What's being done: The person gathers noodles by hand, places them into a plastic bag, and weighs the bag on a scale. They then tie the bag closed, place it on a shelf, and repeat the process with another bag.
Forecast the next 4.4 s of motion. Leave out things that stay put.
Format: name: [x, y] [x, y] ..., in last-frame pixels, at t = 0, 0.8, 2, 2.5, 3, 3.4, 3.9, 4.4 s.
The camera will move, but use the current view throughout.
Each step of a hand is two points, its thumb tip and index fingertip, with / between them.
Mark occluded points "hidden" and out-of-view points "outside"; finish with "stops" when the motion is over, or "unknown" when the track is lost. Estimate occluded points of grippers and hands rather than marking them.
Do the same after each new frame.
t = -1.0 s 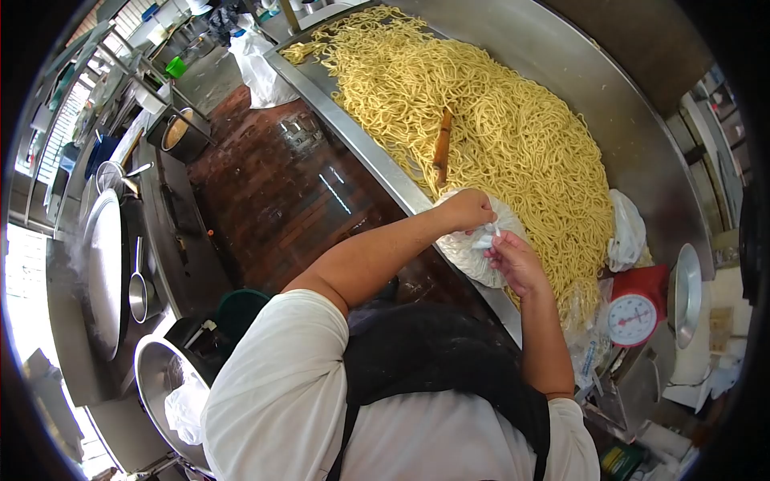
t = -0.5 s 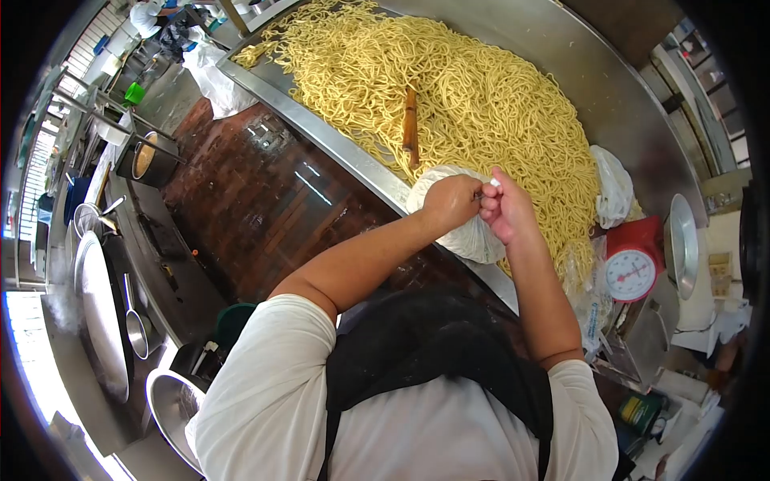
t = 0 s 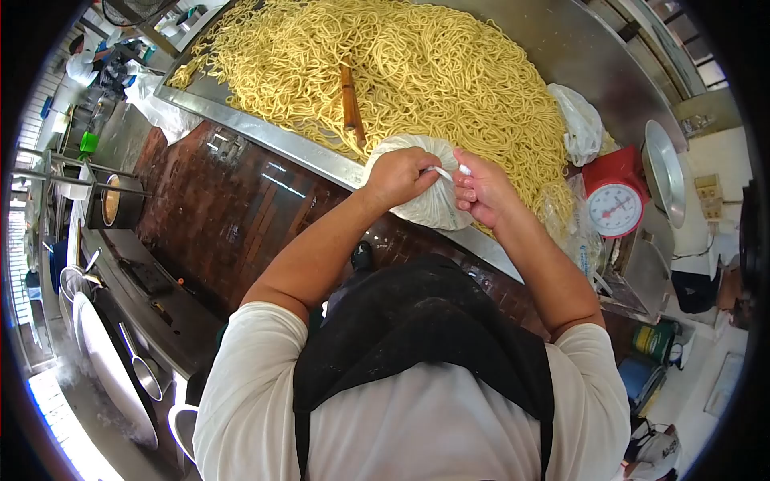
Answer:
left hand: [435, 175]/[436, 167] [436, 159]/[429, 164] [416, 165]/[434, 149] [417, 166]/[411, 161] [418, 163]/[407, 167] [421, 167]/[415, 176] [429, 172]/[424, 154] [439, 164]/[433, 158]
right hand: [457, 150]/[462, 166] [468, 171]/[463, 182] [429, 155]/[426, 160] [423, 170]/[424, 162] [429, 171]/[433, 161] [431, 169]/[445, 172] [431, 165]/[436, 173] [446, 155]/[443, 162]

